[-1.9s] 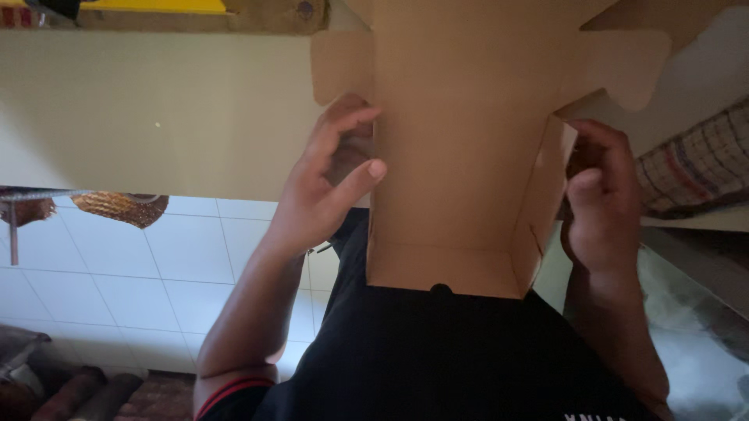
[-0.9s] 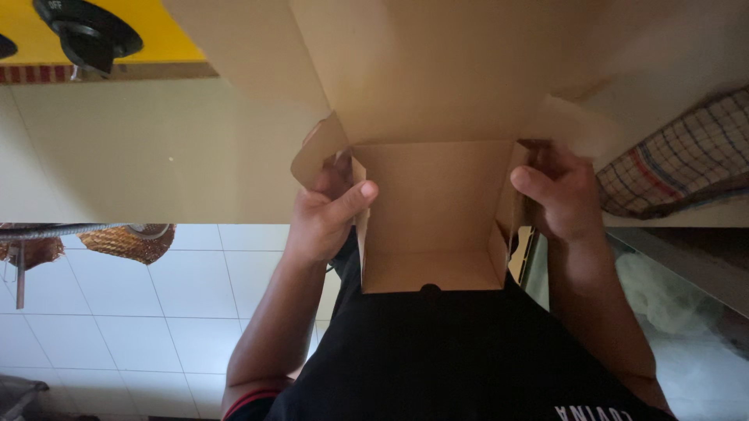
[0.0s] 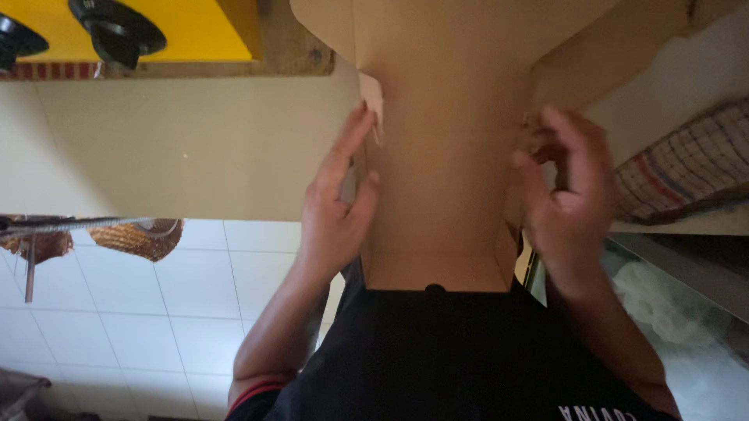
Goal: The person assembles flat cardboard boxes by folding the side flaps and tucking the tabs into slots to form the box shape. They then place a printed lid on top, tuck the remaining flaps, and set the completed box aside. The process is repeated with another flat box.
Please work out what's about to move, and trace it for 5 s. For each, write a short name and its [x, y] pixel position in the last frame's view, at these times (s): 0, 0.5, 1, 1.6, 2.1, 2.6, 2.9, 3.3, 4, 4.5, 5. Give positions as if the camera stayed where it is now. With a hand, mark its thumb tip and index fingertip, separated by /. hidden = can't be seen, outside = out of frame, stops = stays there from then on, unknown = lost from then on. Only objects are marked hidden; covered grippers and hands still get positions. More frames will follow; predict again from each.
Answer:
printed brown cardboard box: [442, 164] [444, 162] [442, 158] [442, 160] [439, 205] [443, 188] [460, 142] [464, 151] [476, 170] [471, 204] [487, 239]
left hand: [371, 176]/[360, 113] [378, 127]/[380, 106] [370, 112]/[341, 58] [368, 134]/[354, 98] [389, 170]/[375, 130] [371, 149]/[332, 87] [385, 89]/[375, 57] [395, 88]/[385, 70] [376, 72]/[382, 53] [321, 185]/[340, 146] [331, 171]/[361, 141]
right hand: [515, 154]/[547, 106] [537, 111]/[534, 108] [532, 104]/[561, 58] [556, 109]/[538, 91] [523, 160]/[533, 110] [546, 145]/[552, 111] [560, 84]/[592, 47] [576, 95]/[582, 52] [585, 114]/[573, 103] [570, 121]/[559, 104] [715, 268]/[700, 171]

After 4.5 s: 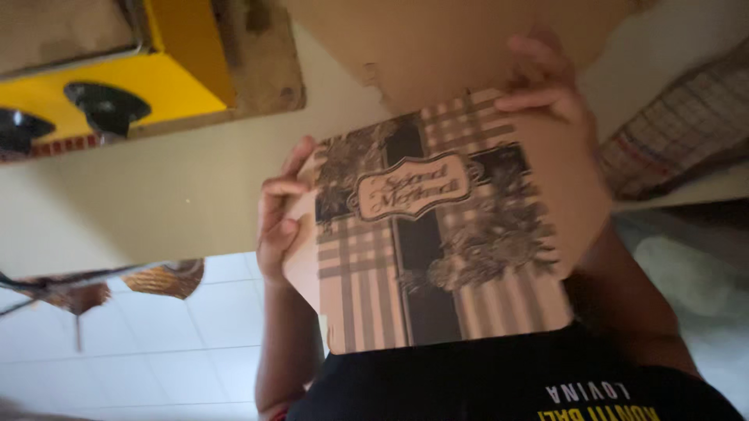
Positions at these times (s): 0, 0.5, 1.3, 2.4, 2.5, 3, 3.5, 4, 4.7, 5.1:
printed brown cardboard box: [435, 222] [451, 256] [429, 220] [476, 244] [478, 245] [475, 225] [480, 222] [441, 199] [406, 217] [394, 220]
left hand: [292, 224]/[307, 185] [303, 208]/[330, 174] [360, 290]/[331, 254] [419, 199]/[427, 162] [420, 196]/[426, 162] [425, 186]/[429, 153] [435, 172]/[430, 136] [355, 166]/[350, 153] [364, 212]/[331, 146] [373, 213]/[335, 141]
right hand: [516, 130]/[504, 115] [661, 262]/[633, 168] [478, 137]/[435, 114] [488, 115]/[474, 118] [496, 118]/[482, 128] [577, 117]/[529, 118] [571, 162]/[495, 138] [445, 108]/[400, 91] [424, 228]/[454, 151] [408, 234]/[438, 167]

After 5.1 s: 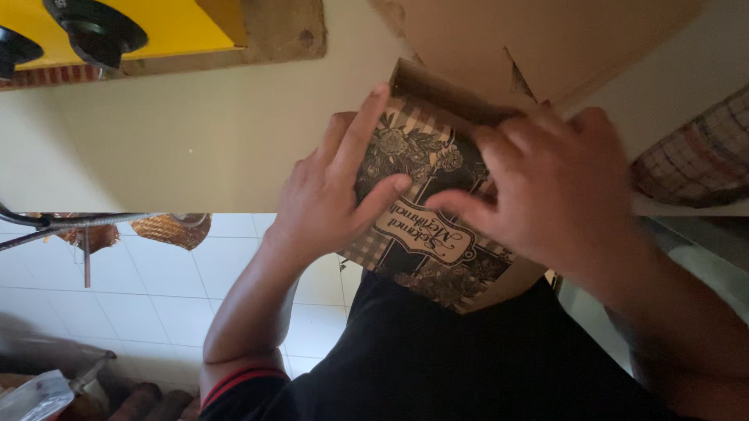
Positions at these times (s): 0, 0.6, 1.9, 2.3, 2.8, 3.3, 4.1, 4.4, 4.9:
printed brown cardboard box: [431, 193] [443, 199] [464, 212] [450, 215] [445, 216] [444, 209] [451, 205] [510, 182] [496, 226]
left hand: [407, 182]/[373, 89] [421, 159]/[428, 64] [378, 204]/[339, 143] [378, 208]/[340, 147] [377, 212]/[336, 152] [377, 205]/[332, 149] [371, 204]/[333, 149] [401, 241]/[372, 201] [416, 216]/[454, 207]
right hand: [444, 211]/[491, 135] [474, 184]/[515, 136] [512, 249]/[590, 178] [518, 259]/[548, 188] [497, 276]/[525, 211] [490, 265]/[533, 196] [495, 279]/[542, 203] [573, 218]/[585, 116] [573, 295]/[536, 226]

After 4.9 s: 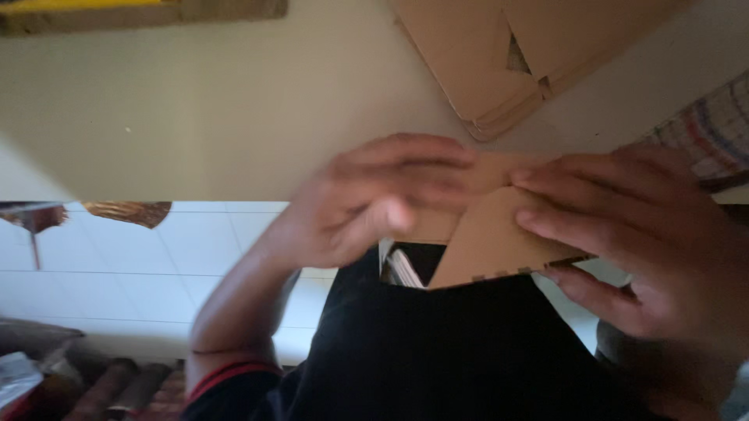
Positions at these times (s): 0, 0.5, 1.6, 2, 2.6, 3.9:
printed brown cardboard box: [486, 222] [486, 231] [497, 238] [491, 247] [495, 250] [466, 212]
left hand: [401, 219]/[442, 204] [421, 199]/[449, 170] [465, 204]/[444, 187] [479, 224]/[501, 187] [477, 217]/[472, 190] [362, 204]/[408, 175]
right hand: [557, 287]/[526, 220] [543, 288]/[521, 241] [535, 292]/[530, 278] [538, 299]/[525, 286] [539, 309]/[525, 289] [533, 256]/[551, 221]

